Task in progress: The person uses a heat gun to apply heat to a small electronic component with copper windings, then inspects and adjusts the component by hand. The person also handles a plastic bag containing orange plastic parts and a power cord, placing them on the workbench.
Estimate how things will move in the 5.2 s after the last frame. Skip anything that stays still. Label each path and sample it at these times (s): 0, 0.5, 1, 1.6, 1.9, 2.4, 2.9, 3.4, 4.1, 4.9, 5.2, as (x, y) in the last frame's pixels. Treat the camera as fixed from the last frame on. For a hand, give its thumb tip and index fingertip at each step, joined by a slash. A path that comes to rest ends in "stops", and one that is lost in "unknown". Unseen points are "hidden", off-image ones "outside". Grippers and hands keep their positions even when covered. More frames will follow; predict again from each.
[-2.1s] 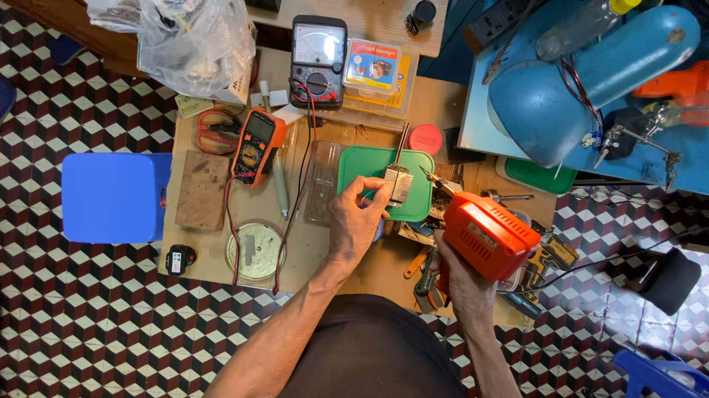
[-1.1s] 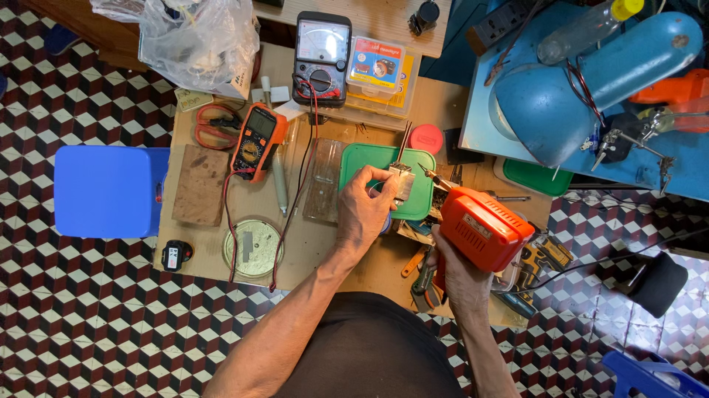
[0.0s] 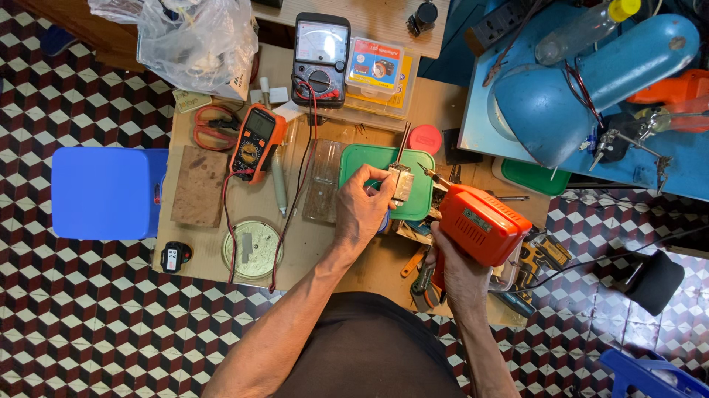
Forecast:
orange soldering gun: (482, 224) (483, 225) (484, 225) (484, 226) (484, 226) (480, 229) (480, 230) (480, 230) (481, 231) (516, 246) (506, 279)
blue spool of solder wire: (384, 221) (384, 221) (385, 221) (386, 222) (385, 222) (386, 221) (386, 221) (385, 221) (366, 217) (322, 221) (322, 210)
left hand: (394, 178)/(389, 183) (395, 178)/(390, 183) (395, 178)/(390, 182) (397, 178)/(391, 182) (397, 179)/(391, 183) (397, 179)/(392, 183) (398, 180)/(392, 183) (399, 179)/(394, 183) (369, 173)/(369, 176) (307, 187)/(317, 191) (323, 201)/(317, 195)
right hand: (437, 232)/(439, 227) (436, 233)/(440, 229) (436, 233)/(440, 228) (437, 234)/(440, 229) (437, 234)/(440, 230) (435, 238)/(439, 230) (435, 238)/(438, 231) (434, 239)/(438, 231) (436, 239)/(441, 231) (468, 248)/(474, 241) (494, 283)/(512, 276)

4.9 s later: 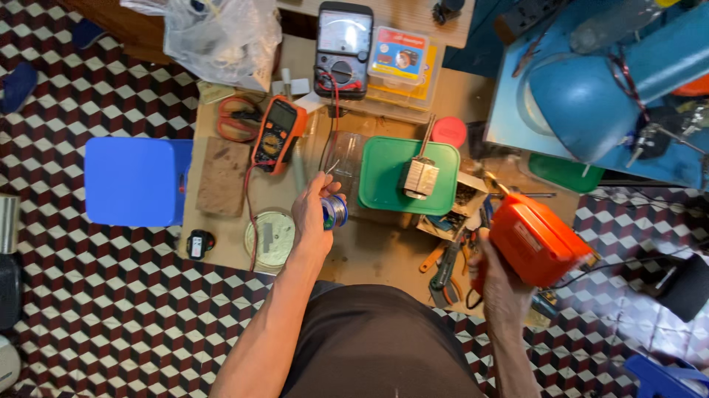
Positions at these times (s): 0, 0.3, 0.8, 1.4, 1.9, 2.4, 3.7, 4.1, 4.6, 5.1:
orange soldering gun: (534, 240) (522, 274) (493, 253) (541, 241) (527, 235) (548, 242) stops
small transformer with copper windings and prongs: (420, 178) (420, 178) (420, 178) (420, 178) (420, 178) (420, 178) (482, 176) (480, 181) stops
left hand: (318, 175)/(328, 179) (335, 189)/(329, 183) (341, 182)/(331, 158) (335, 183)/(322, 166) (383, 179)/(364, 162) (383, 182)/(375, 167) (502, 193)/(492, 153) (491, 197)/(497, 151) (478, 196)/(499, 153) (478, 197)/(501, 153)
right hand: (483, 241)/(490, 234) (509, 277)/(529, 270) (493, 274)/(522, 267) (535, 262)/(569, 261) (515, 255)/(552, 254) (443, 218)/(491, 196) (524, 194)/(523, 178) (514, 199)/(515, 181) (515, 197)/(505, 188) (511, 188)/(502, 184)

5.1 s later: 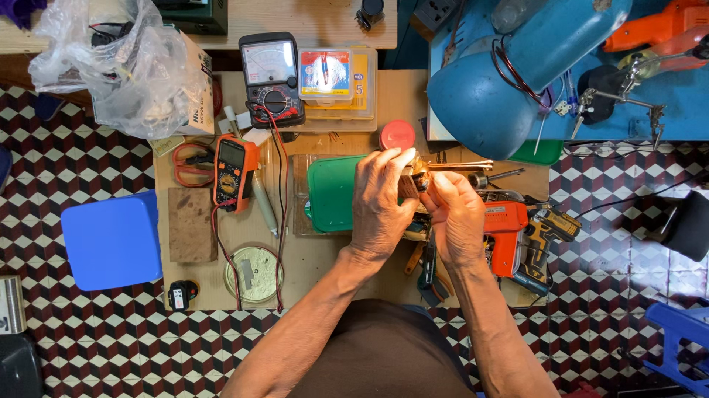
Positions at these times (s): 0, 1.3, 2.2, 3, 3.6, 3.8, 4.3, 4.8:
small transformer with copper windings and prongs: (413, 178) (410, 185) (395, 186) (404, 185) stops
green-handled utility knife: (428, 263) (428, 263) (428, 263) (477, 253) (451, 246) (448, 246) stops
left hand: (407, 194)/(411, 150) (411, 196)/(406, 152) (403, 199)/(390, 162) (413, 202)/(398, 160) (409, 200)/(394, 159) (411, 201)/(395, 160) stops
right hand: (444, 177)/(437, 173) (491, 193)/(480, 188) (442, 233)/(454, 225) (469, 236)/(459, 227) (453, 199)/(428, 179) (446, 200)/(421, 179) stops

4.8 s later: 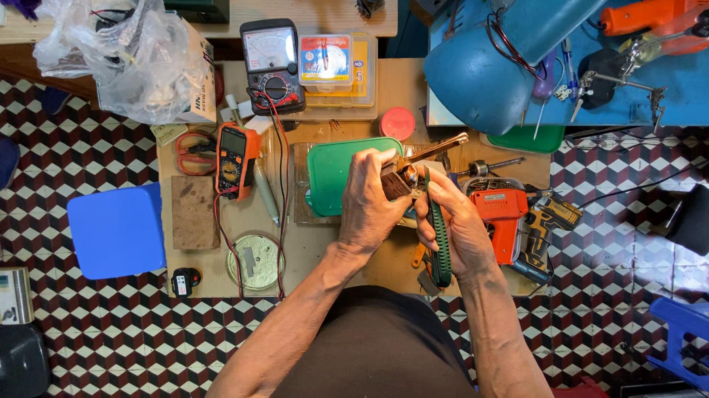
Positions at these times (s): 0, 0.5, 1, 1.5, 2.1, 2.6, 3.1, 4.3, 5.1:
small transformer with copper windings and prongs: (399, 178) (398, 177) (385, 177) (406, 174) (403, 162) (406, 161) (408, 162) (406, 157) (407, 154)
left hand: (406, 193)/(391, 153) (407, 193)/(392, 153) (404, 187)/(394, 168) (409, 173)/(418, 167) (416, 183)/(402, 143) (419, 184)/(408, 136) (419, 185)/(411, 138) (419, 176)/(405, 139) (412, 161)/(408, 138)
right hand: (438, 186)/(418, 167) (459, 181)/(440, 164) (441, 210)/(456, 196) (436, 160)/(429, 153) (443, 159)/(431, 157) (440, 169)/(429, 164) (437, 172)/(432, 170) (435, 164)/(432, 159) (430, 163)/(429, 160)

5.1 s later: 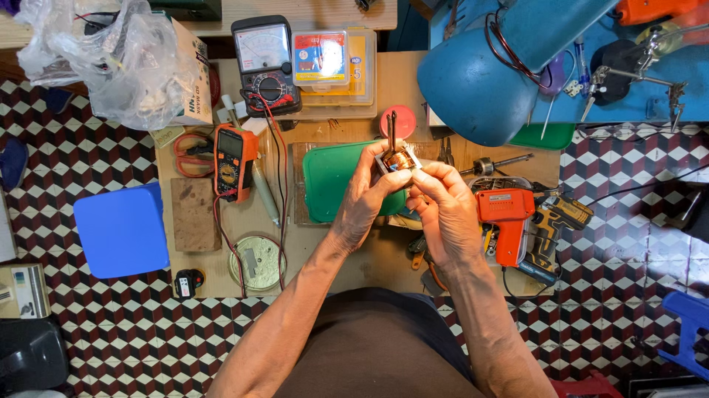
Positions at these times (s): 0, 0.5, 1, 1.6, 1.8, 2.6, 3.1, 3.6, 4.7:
small transformer with copper windings and prongs: (398, 164) (397, 175) (403, 181) (397, 169) (393, 166) (393, 168) (391, 166) stops
left hand: (402, 174)/(400, 146) (394, 165)/(400, 150) (405, 172)/(409, 161) (409, 175)/(398, 148) (409, 177)/(390, 144) (414, 184)/(388, 139) (412, 178)/(386, 139) (406, 174)/(382, 137) (404, 176)/(380, 138)

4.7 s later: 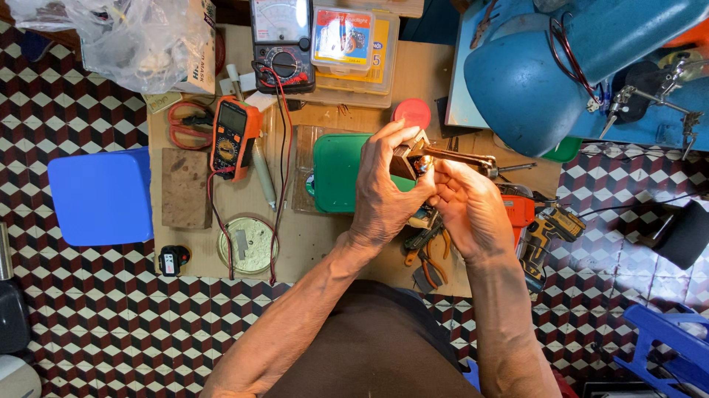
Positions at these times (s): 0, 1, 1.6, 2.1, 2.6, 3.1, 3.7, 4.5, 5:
right hand: (453, 162)/(439, 161) (443, 167)/(438, 164) (450, 173)/(446, 168) (456, 166)/(446, 164) (452, 164)/(444, 167) (448, 161)/(439, 163) (445, 161)/(438, 162) (444, 161)/(435, 161) (450, 173)/(456, 158)

